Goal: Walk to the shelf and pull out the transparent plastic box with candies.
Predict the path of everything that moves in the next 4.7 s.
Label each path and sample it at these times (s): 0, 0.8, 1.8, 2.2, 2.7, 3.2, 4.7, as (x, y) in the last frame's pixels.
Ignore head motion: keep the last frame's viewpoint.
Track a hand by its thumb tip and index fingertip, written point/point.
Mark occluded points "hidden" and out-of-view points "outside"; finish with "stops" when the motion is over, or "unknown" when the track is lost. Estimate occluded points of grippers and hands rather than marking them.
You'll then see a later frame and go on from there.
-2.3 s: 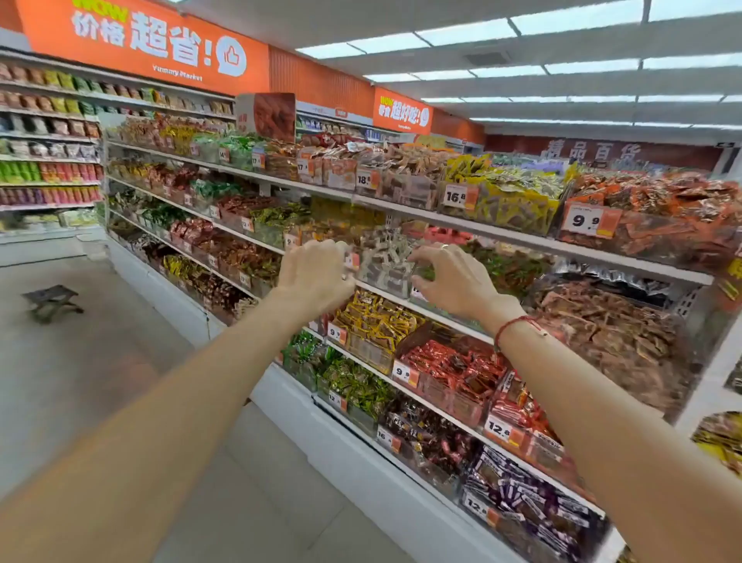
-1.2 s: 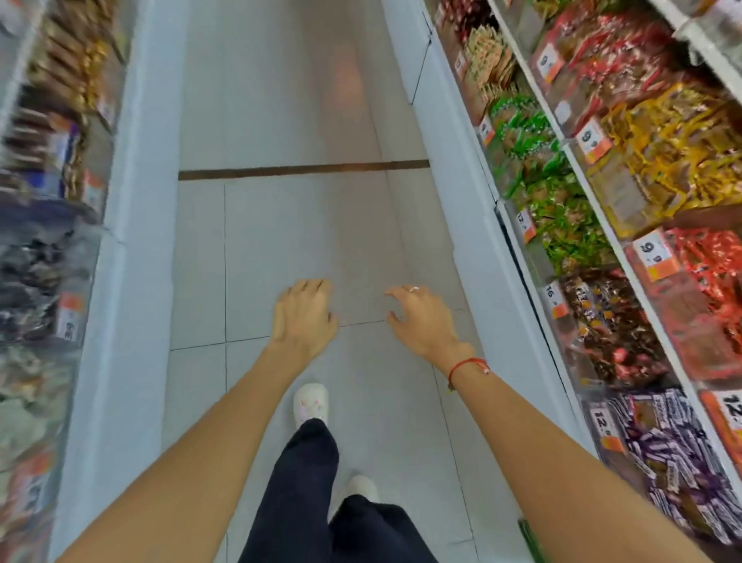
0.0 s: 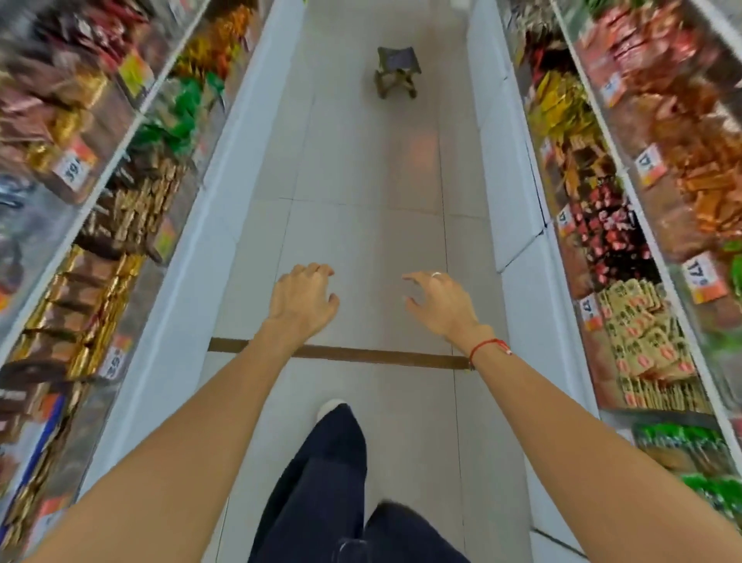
left hand: (332, 290)/(328, 266) (381, 38)/(379, 32) outside outside outside outside (505, 12)/(510, 6)
right hand: (408, 295)/(408, 274) (419, 39)/(415, 33) outside outside outside outside (505, 25)/(512, 16)

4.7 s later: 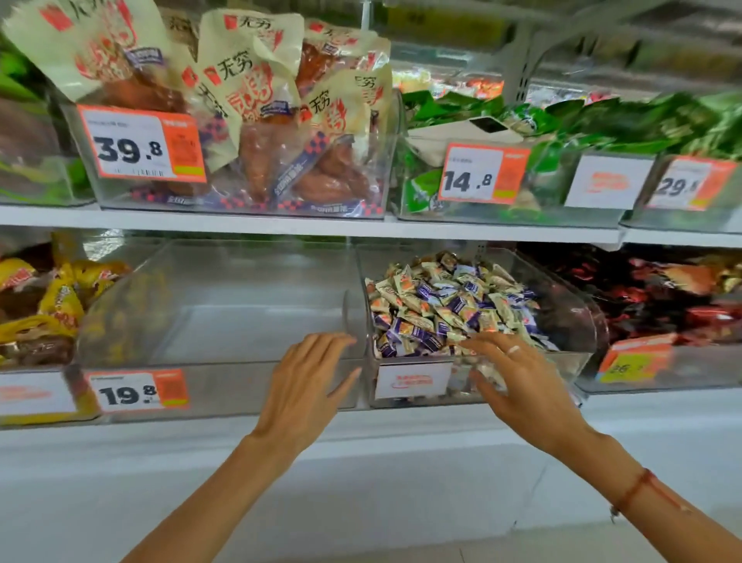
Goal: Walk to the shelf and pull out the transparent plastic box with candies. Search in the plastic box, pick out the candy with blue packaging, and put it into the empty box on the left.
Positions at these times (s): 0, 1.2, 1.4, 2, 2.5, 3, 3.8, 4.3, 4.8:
transparent plastic box of mixed candies: (464, 325) (474, 324) (474, 325) (494, 344) (486, 347) stops
blue-wrapped candy: hidden hidden hidden hidden hidden (433, 297) (280, 325) hidden hidden
blue-wrapped candy: hidden hidden hidden hidden hidden (486, 289) (314, 311) hidden hidden
left hand: (357, 370)/(351, 344) (437, 372)/(420, 358) (434, 369)/(419, 354) (452, 419)/(436, 401) (442, 300)/(433, 279) (447, 293)/(440, 275) (288, 324)/(290, 307) (439, 298)/(450, 279) (446, 329)/(433, 299)
right hand: (473, 377)/(464, 346) (488, 371)/(500, 362) (485, 367)/(498, 356) (514, 401)/(522, 391) (468, 331)/(475, 287) (486, 301)/(483, 296) (327, 308)/(306, 299) (464, 306)/(443, 288) (456, 318)/(458, 312)

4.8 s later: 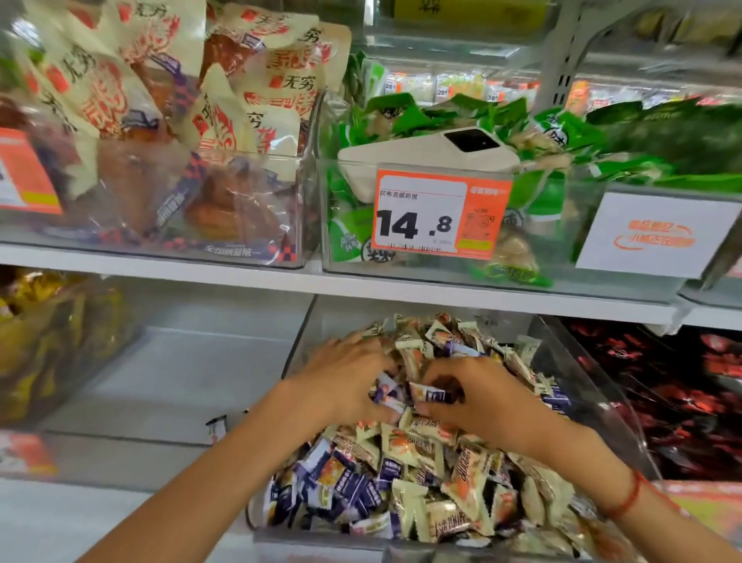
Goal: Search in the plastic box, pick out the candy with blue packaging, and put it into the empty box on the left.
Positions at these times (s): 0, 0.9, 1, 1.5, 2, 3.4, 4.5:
blue-wrapped candy: (390, 395) (188, 376) (188, 383) hidden hidden hidden hidden
blue-wrapped candy: (431, 395) (258, 347) (256, 354) (187, 406) stops
blue-wrapped candy: hidden hidden hidden hidden (362, 402) (252, 371) hidden
blue-wrapped candy: hidden hidden hidden hidden (471, 369) (363, 370) hidden
left hand: (401, 413)/(398, 364) (213, 379)/(203, 355) (212, 385)/(203, 362) (379, 393)/(398, 372) (379, 403)/(390, 364) (260, 381)/(272, 349) (368, 455)/(400, 403)
right hand: (413, 403)/(418, 393) (229, 369)/(229, 358) (236, 365)/(231, 347) (480, 366)/(455, 347) (468, 380)/(455, 352) (353, 391)/(359, 369) (389, 459)/(371, 403)

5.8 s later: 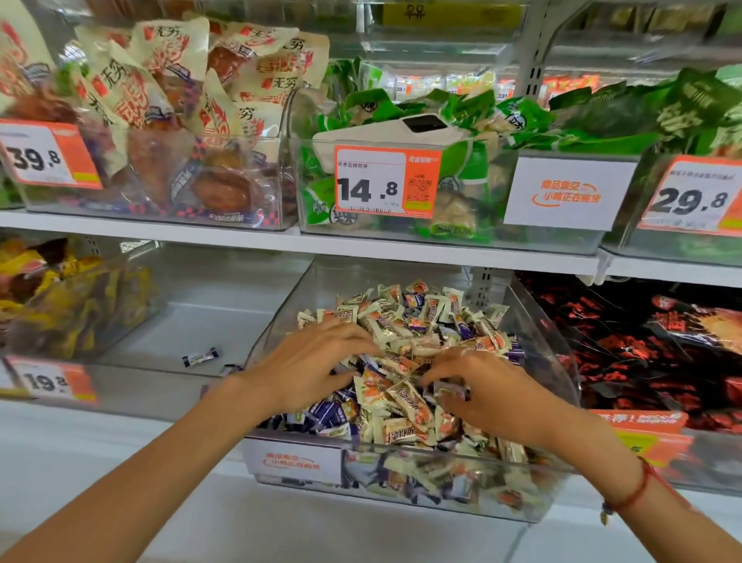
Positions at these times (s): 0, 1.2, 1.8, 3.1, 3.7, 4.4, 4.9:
blue-wrapped candy: hidden hidden hidden hidden (439, 370) (271, 313) (196, 346)
blue-wrapped candy: hidden hidden hidden (475, 366) (482, 374) (430, 326) (232, 334)
left hand: (358, 370)/(388, 342) (205, 320)/(207, 311) (338, 311)/(361, 292) (416, 325)/(420, 318) (452, 378)/(450, 360) (277, 317)/(274, 305) (202, 346)/(208, 332)
right hand: (440, 391)/(407, 375) (240, 321)/(226, 299) (415, 306)/(405, 292) (480, 373)/(461, 348) (479, 376)/(470, 369) (403, 325)/(395, 318) (237, 326)/(223, 328)

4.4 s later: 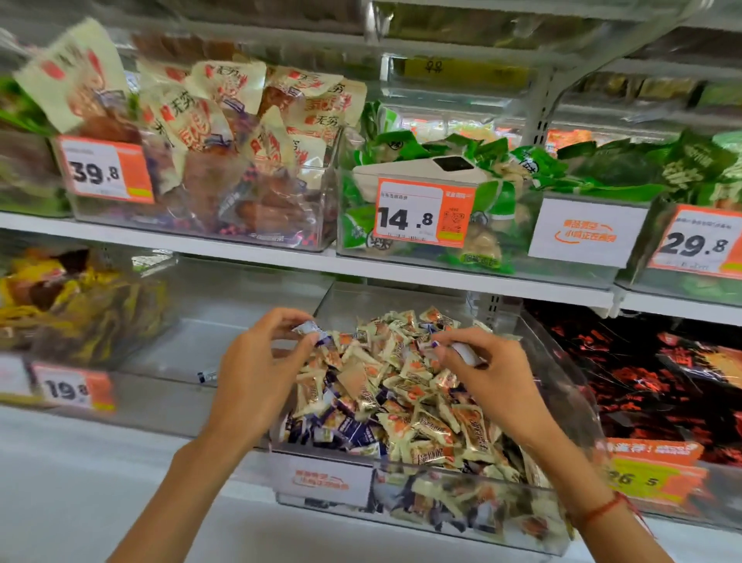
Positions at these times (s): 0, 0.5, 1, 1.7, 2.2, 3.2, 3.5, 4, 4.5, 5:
blue-wrapped candy: (311, 331) (224, 362) hidden hidden hidden hidden hidden hidden hidden hidden
blue-wrapped candy: (461, 351) (262, 351) hidden hidden hidden hidden hidden hidden hidden hidden
blue-wrapped candy: hidden hidden hidden hidden hidden (461, 401) (442, 348) (234, 320) hidden hidden
blue-wrapped candy: hidden hidden hidden hidden (476, 383) (528, 378) (507, 361) (294, 324) hidden hidden
left hand: (316, 335)/(314, 324) (230, 362)/(237, 348) (413, 389)/(430, 366) (444, 363)/(451, 349) (432, 371)/(442, 344) (458, 399)/(455, 381) (437, 355)/(435, 335) (223, 322)/(228, 318) (239, 354)/(255, 334) (434, 388)/(446, 361)
right hand: (435, 349)/(428, 341) (268, 344)/(253, 345) (486, 380)/(465, 372) (471, 397)/(460, 379) (466, 391)/(464, 368) (512, 385)/(511, 361) (486, 367)/(487, 340) (280, 337)/(277, 311) (297, 361)/(286, 338) (487, 393)/(491, 378)

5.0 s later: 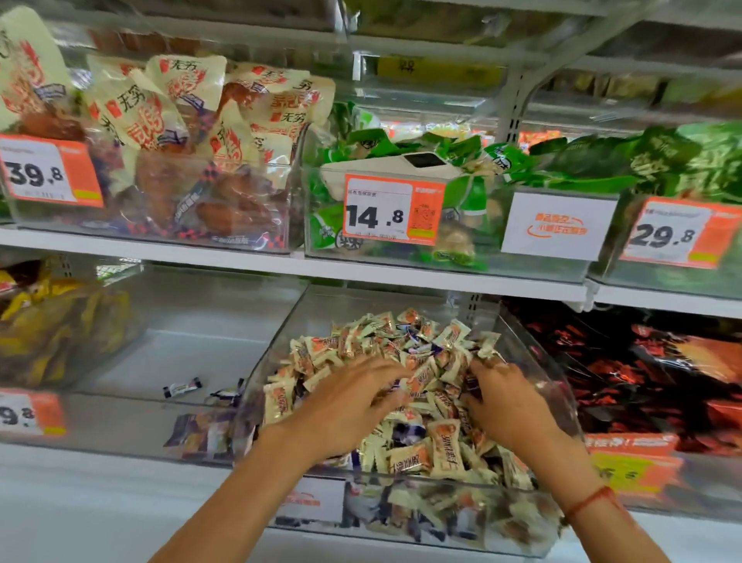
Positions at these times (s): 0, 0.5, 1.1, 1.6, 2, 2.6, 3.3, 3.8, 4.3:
blue-wrapped candy: hidden (382, 379) (381, 386) (358, 401) (355, 402) (337, 388) (183, 383) hidden hidden
left hand: (408, 391)/(420, 361) (376, 372)/(411, 359) (399, 393)/(406, 360) (372, 413)/(374, 385) (368, 412)/(371, 383) (355, 391)/(355, 363) (180, 381)/(195, 360) (311, 343)/(328, 325) (383, 396)/(384, 369)
right hand: (464, 392)/(469, 376) (435, 339)/(423, 325) (426, 368)/(419, 347) (450, 338)/(439, 336) (403, 406)/(383, 369) (412, 370)/(421, 363) (230, 365)/(224, 354) (407, 363)/(393, 354) (438, 369)/(425, 362)

